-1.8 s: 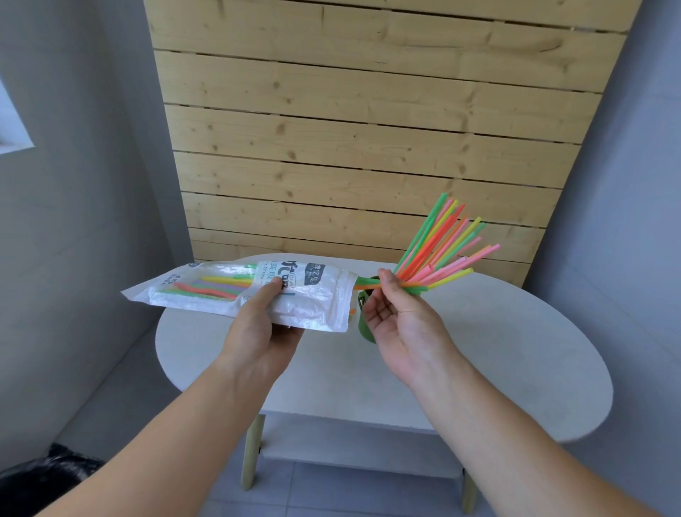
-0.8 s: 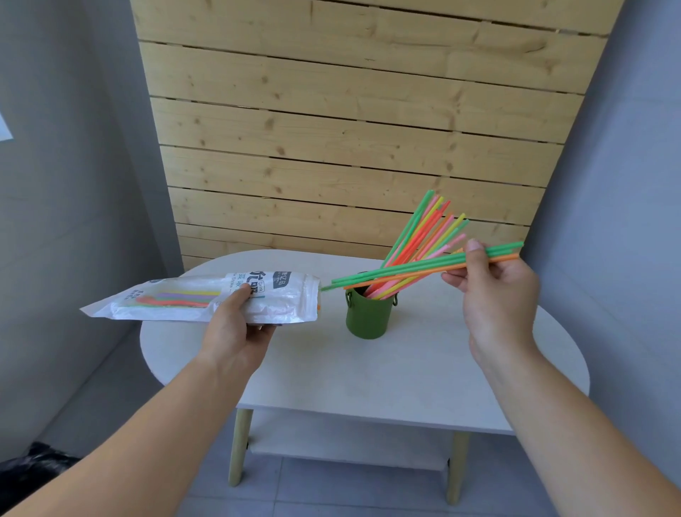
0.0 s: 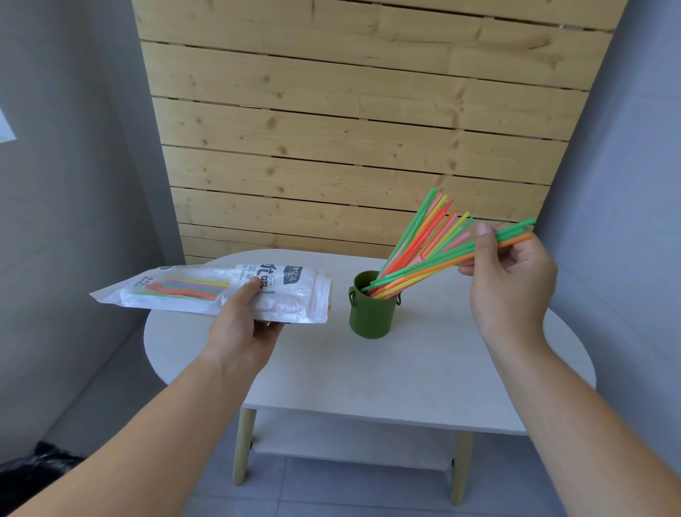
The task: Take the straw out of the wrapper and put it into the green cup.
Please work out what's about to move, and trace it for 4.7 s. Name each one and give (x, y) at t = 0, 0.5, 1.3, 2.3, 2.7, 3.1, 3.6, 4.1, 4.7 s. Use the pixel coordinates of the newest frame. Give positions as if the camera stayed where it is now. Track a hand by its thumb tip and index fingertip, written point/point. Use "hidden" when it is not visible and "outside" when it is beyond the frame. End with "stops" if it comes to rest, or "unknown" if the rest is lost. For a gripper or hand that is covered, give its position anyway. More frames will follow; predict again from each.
white plastic straw bag: (220, 292) (223, 292) (226, 293) (227, 286) (228, 252) (233, 247) (226, 281) (219, 284) (238, 289)
bunch of green and orange straws: (449, 257) (427, 263) (414, 267) (424, 270) stops
bunch of yellow and purple straws: (198, 285) (200, 284) (199, 283) (202, 275) (213, 227) (245, 243) (345, 302) (346, 291) (357, 282)
left hand: (269, 280)/(269, 274) (270, 280)/(270, 273) (270, 282)/(271, 276) (275, 275)/(279, 270) (289, 263)/(282, 252) (293, 265)/(286, 252) (274, 273)/(276, 267) (269, 274)/(271, 269) (282, 278)/(279, 273)
right hand: (487, 223)/(477, 238) (444, 233)/(446, 253) (424, 243)/(424, 264) (352, 309)/(360, 322) (361, 290)/(333, 293) (358, 292)/(333, 292) (353, 295)/(347, 296) (364, 287)/(366, 283) (363, 270)/(360, 272)

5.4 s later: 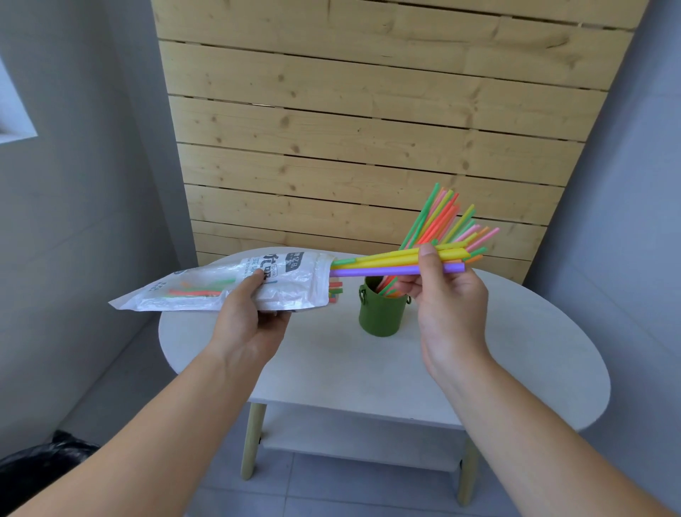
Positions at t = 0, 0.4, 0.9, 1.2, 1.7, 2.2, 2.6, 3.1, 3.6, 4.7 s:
white plastic straw bag: (230, 284) (219, 289) (229, 289) (230, 287) (232, 286) (235, 286) (234, 284) (246, 276) (241, 278) (236, 281)
bunch of yellow and purple straws: (398, 262) (449, 270) (487, 268) (453, 272) (416, 270) (401, 266) (414, 270) stops
left hand: (274, 270)/(275, 267) (268, 275)/(266, 273) (278, 277)/(275, 272) (280, 276)/(278, 270) (278, 276)/(278, 271) (281, 276)/(280, 272) (281, 274)/(281, 269) (293, 270)/(296, 264) (288, 269)/(291, 264) (284, 270)/(286, 265)
right hand: (426, 246)/(411, 259) (485, 250)/(467, 266) (507, 243)/(496, 264) (464, 246)/(457, 270) (428, 245)/(429, 269) (406, 255)/(420, 275) (410, 268)/(435, 283) (361, 295)/(354, 300) (364, 300)/(361, 300) (377, 294)/(377, 289)

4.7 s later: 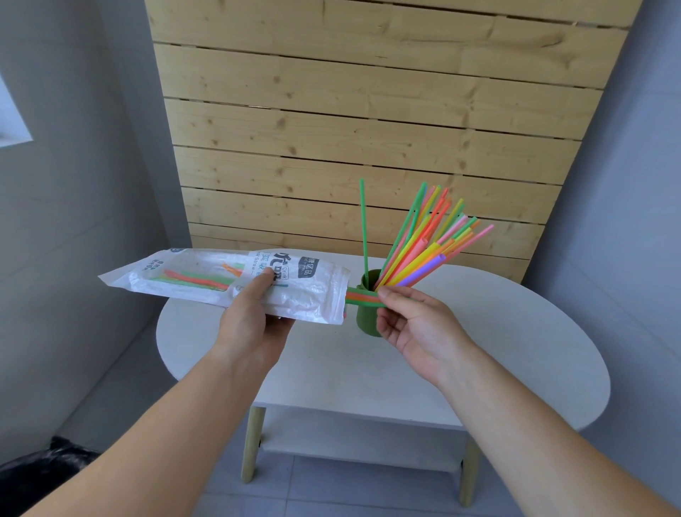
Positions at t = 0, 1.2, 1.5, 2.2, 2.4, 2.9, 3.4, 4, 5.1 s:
white plastic straw bag: (233, 284) (233, 286) (219, 294) (228, 290) (228, 289) (231, 290) (231, 289) (231, 288) (227, 270)
bunch of green, orange and pink straws: (363, 298) (404, 265) (439, 255) (470, 253) (449, 257) (421, 264) (414, 266) (428, 268) (428, 268)
left hand: (281, 273)/(283, 267) (278, 274)/(279, 268) (267, 278)/(265, 273) (275, 278)/(274, 272) (276, 278)/(276, 272) (277, 278)/(277, 273) (277, 278)/(278, 272) (278, 278)/(279, 272) (281, 270)/(279, 263)
right hand: (375, 296)/(375, 290) (427, 252)/(418, 262) (479, 232)/(458, 246) (480, 226)/(476, 251) (452, 235)/(455, 263) (419, 249)/(431, 280) (421, 250)/(427, 277) (396, 295)/(417, 294) (361, 293)/(343, 305)

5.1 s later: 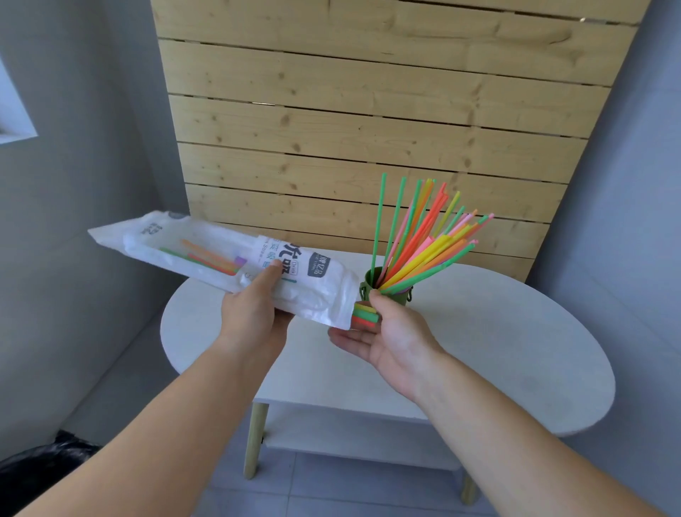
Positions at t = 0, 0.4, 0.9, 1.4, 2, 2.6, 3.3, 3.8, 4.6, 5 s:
white plastic straw bag: (232, 267) (230, 278) (242, 280) (251, 281) (257, 282) (260, 283) (234, 286) (230, 289) (249, 289) (240, 289)
bunch of purple, yellow and green straws: (365, 312) (357, 301) (363, 292) (368, 280) (376, 274) (380, 269) (398, 265) (454, 262) (457, 269) (469, 261)
left hand: (286, 267)/(283, 259) (281, 271)/(282, 267) (288, 272)/(289, 269) (294, 272)/(294, 270) (298, 272)/(299, 268) (300, 273)/(303, 270) (277, 273)/(280, 268) (276, 275)/(273, 271) (294, 278)/(290, 273) (286, 276)/(283, 272)
right hand: (365, 290)/(347, 302) (363, 295)/(360, 295) (380, 285)/(375, 281) (369, 277)/(373, 272) (386, 262)/(390, 268) (386, 258)/(380, 271) (437, 249)/(427, 255) (513, 245)/(502, 256) (505, 250)/(495, 259) (519, 241)/(509, 255)

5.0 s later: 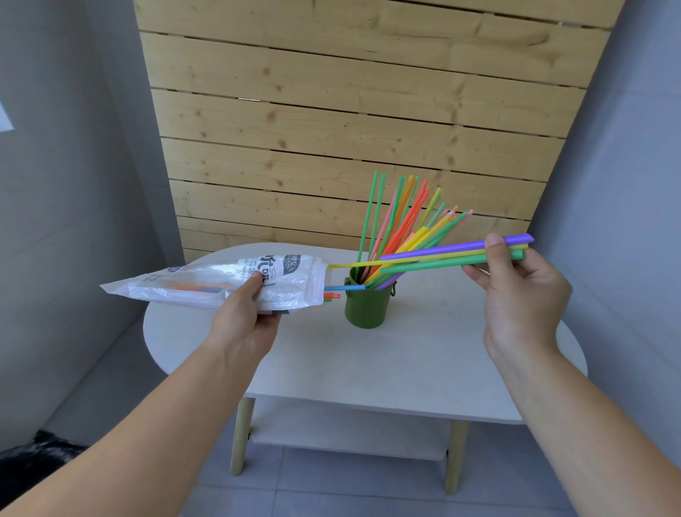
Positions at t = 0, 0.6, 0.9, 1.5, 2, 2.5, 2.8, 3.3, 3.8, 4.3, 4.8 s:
white plastic straw bag: (223, 285) (224, 285) (226, 284) (217, 283) (222, 284) (229, 284) (226, 284) (233, 256) (248, 254) (228, 266) (235, 274)
bunch of purple, yellow and green straws: (445, 254) (430, 255) (401, 262) (381, 259) (394, 259) (397, 260) (405, 257) stops
bunch of orange, blue and pink straws: hidden hidden hidden hidden hidden hidden hidden (211, 237) (237, 237) (350, 295) (359, 285)
left hand: (270, 271)/(268, 268) (271, 272)/(270, 268) (270, 270)/(269, 267) (262, 271)/(260, 268) (267, 273)/(263, 270) (273, 272)/(270, 268) (270, 272)/(268, 269) (284, 253)/(285, 247) (299, 256)/(302, 253) (277, 262)/(274, 258) (281, 266)/(281, 265)
right hand: (495, 235)/(485, 249) (456, 237)/(453, 245) (425, 246)/(423, 254) (403, 246)/(406, 269) (417, 243)/(416, 255) (413, 247)/(414, 254) (407, 257)/(420, 257) (382, 277)/(348, 298) (373, 277)/(349, 277) (353, 290)/(350, 291) (374, 280)/(371, 277)

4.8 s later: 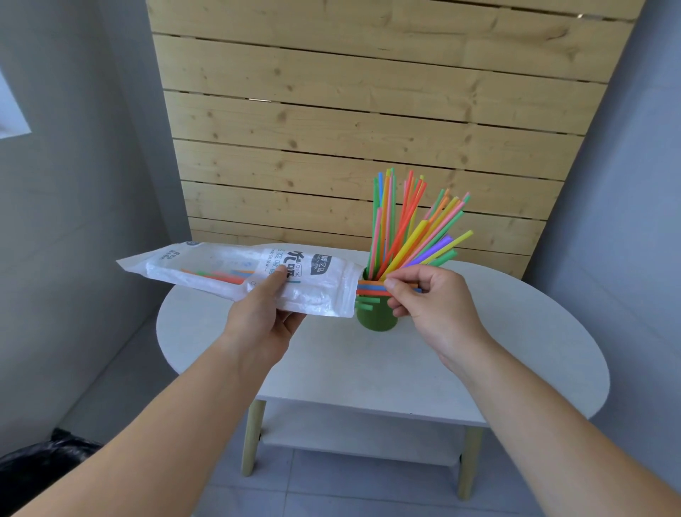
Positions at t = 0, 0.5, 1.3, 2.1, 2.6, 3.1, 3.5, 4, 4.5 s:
white plastic straw bag: (247, 276) (258, 280) (260, 284) (237, 288) stops
bunch of orange, blue and pink straws: (372, 288) (395, 271) (415, 253) (483, 240) (444, 252) (426, 252) (426, 258) stops
left hand: (294, 268)/(293, 266) (300, 273)/(298, 270) (300, 273)/(294, 272) (284, 277)/(282, 275) stops
right hand: (388, 282)/(385, 280) (402, 264)/(407, 261) (429, 242)/(416, 247) (535, 210)/(520, 227) (462, 227)/(457, 248) (436, 233)/(434, 248) (436, 238)/(432, 257) (433, 249)/(430, 259) (433, 251)/(431, 261)

